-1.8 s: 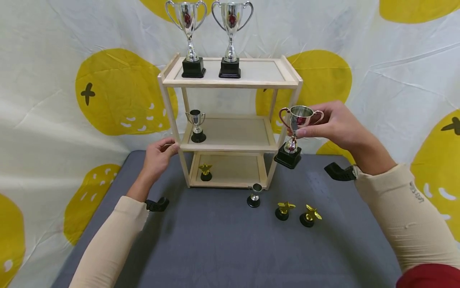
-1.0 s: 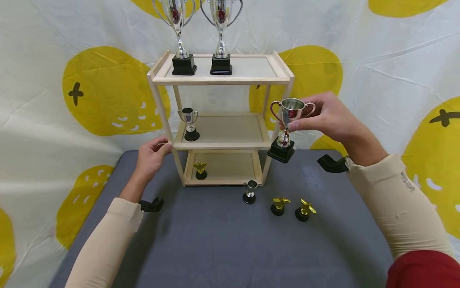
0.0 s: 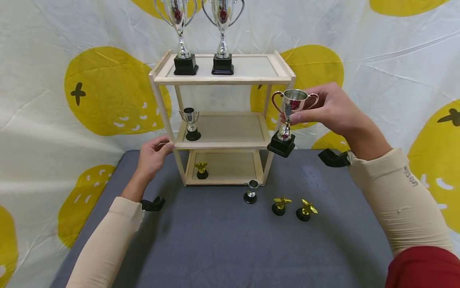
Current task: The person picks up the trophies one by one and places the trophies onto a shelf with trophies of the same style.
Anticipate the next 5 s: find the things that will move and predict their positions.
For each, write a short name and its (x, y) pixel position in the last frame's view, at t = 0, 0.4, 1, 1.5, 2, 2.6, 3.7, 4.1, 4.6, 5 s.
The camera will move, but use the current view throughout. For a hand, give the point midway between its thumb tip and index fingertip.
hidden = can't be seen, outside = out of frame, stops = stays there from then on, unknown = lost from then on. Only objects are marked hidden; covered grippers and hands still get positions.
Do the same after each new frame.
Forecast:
large silver cup trophy with square black base: (287, 123) (287, 119) (288, 116) (287, 112) (286, 108) (285, 101) (286, 82) (286, 72) (285, 59) (285, 49)
right hand: (294, 115) (293, 111) (295, 107) (294, 103) (294, 99) (294, 91) (296, 71) (296, 60) (297, 44) (295, 31)

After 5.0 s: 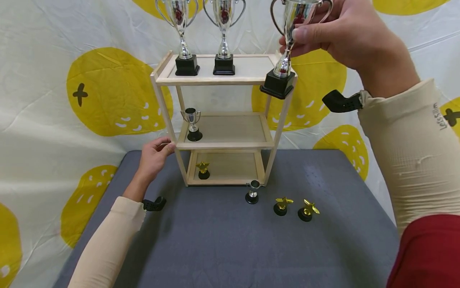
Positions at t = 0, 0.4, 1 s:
large silver cup trophy with square black base: (287, 49) (285, 44) (283, 38)

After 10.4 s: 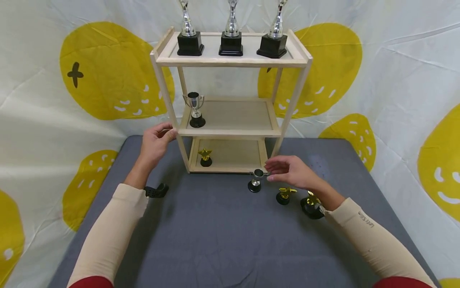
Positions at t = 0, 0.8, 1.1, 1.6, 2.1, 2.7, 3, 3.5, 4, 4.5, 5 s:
small silver cup trophy with round black base: (256, 181) (256, 181) (257, 180) (256, 180) (255, 179) (256, 177) (256, 176) (257, 174) (258, 172) stops
right hand: (271, 172) (265, 175) (264, 177) (261, 177) (260, 176) (260, 174) (260, 172) (261, 170) (262, 168) (261, 168) (258, 167)

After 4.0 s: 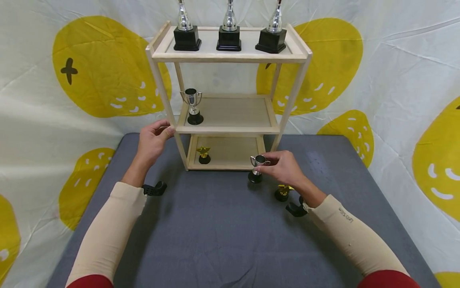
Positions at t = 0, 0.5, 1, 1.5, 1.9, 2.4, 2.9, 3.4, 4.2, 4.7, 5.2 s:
small silver cup trophy with round black base: (257, 170) (257, 169) (254, 168) (252, 168) (250, 169) (247, 169) (245, 168) (242, 167) (237, 166) (233, 165) (231, 163)
right hand: (261, 166) (260, 165) (256, 165) (255, 165) (253, 166) (250, 165) (247, 165) (243, 164) (238, 163) (235, 161) (232, 161)

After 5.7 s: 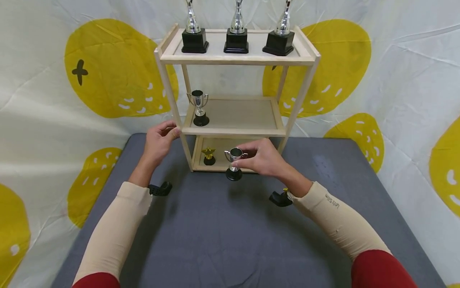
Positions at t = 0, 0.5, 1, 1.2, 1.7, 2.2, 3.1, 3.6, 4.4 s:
small silver cup trophy with round black base: (234, 164) (233, 162) (232, 162) (232, 161) (232, 159) (232, 156) (231, 152) (231, 149) (231, 142)
right hand: (236, 161) (234, 160) (233, 159) (234, 159) (233, 157) (234, 154) (234, 149) (232, 145) (232, 136)

